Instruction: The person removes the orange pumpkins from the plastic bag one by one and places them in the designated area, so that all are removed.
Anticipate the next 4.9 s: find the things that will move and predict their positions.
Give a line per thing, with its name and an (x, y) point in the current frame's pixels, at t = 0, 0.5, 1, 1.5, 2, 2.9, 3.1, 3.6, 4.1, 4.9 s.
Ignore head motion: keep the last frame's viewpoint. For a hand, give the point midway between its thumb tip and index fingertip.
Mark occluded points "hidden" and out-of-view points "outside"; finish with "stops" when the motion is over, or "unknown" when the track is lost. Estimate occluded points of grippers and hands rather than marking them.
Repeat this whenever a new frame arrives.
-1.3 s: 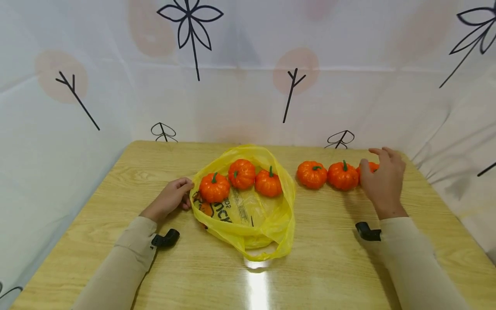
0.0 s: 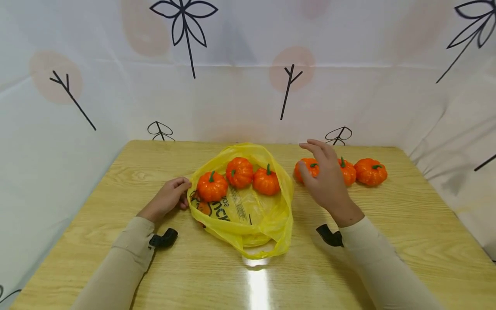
right hand: (307, 154) (282, 165) (270, 177) (268, 181) (273, 178) (274, 179) (274, 179) (272, 182) (271, 188) (271, 189)

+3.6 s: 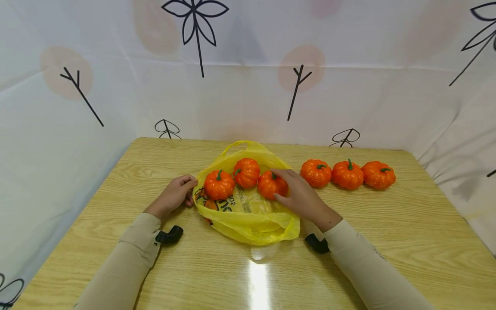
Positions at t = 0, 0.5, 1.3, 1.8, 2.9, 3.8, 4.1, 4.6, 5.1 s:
small orange pumpkin: (272, 185) (272, 185) (272, 185) (271, 186) (270, 186) (297, 179) (307, 179) (315, 182) (320, 186)
right hand: (279, 183) (277, 188) (277, 190) (276, 191) (278, 194) (307, 188) (316, 186) (323, 189) (328, 191)

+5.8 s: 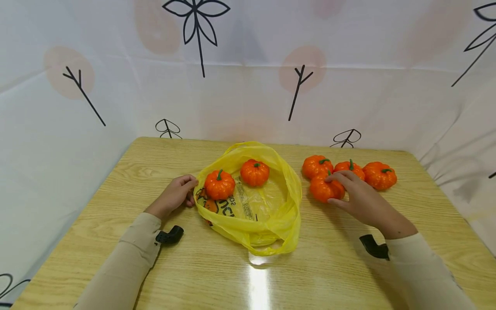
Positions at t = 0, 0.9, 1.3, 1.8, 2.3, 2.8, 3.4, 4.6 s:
right hand: (335, 193) (338, 189) (339, 189) (339, 188) (339, 185) (334, 181) (321, 185) (293, 176)

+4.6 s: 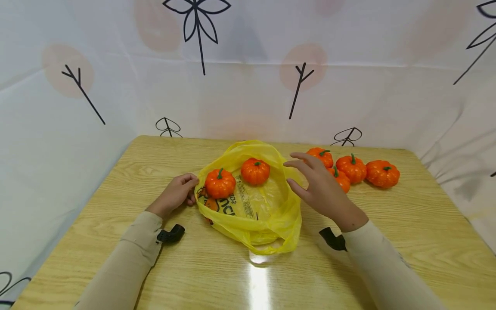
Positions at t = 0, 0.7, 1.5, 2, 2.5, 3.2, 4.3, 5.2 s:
small orange pumpkin: (255, 171) (255, 171) (255, 171) (255, 171) (253, 172) (253, 174) (251, 180) (256, 190)
right hand: (294, 175) (280, 170) (265, 168) (263, 174) (264, 174) (263, 177) (261, 183) (263, 191)

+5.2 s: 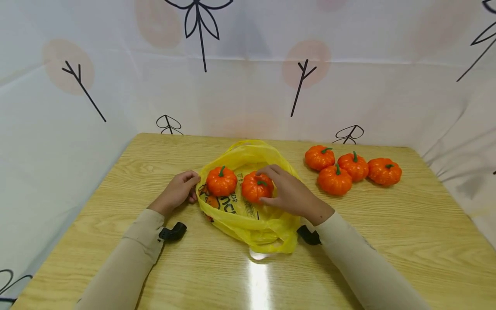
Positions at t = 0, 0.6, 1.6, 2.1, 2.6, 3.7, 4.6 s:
small orange pumpkin: (257, 188) (274, 184) (309, 184) (335, 178) (358, 172) (373, 175) (373, 180)
right hand: (264, 189) (282, 186) (318, 187) (345, 178) (366, 171) (382, 172) (383, 177)

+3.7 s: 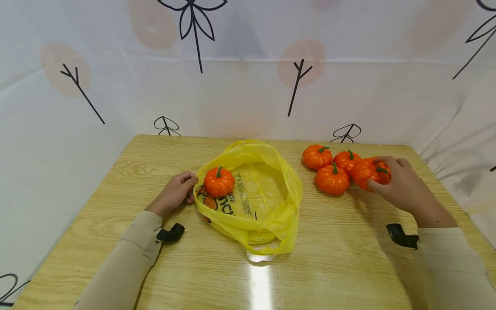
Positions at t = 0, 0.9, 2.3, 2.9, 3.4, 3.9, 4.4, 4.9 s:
right hand: (379, 171) (380, 175) (370, 173) (338, 160) (307, 164) (269, 172) (234, 179) (221, 182)

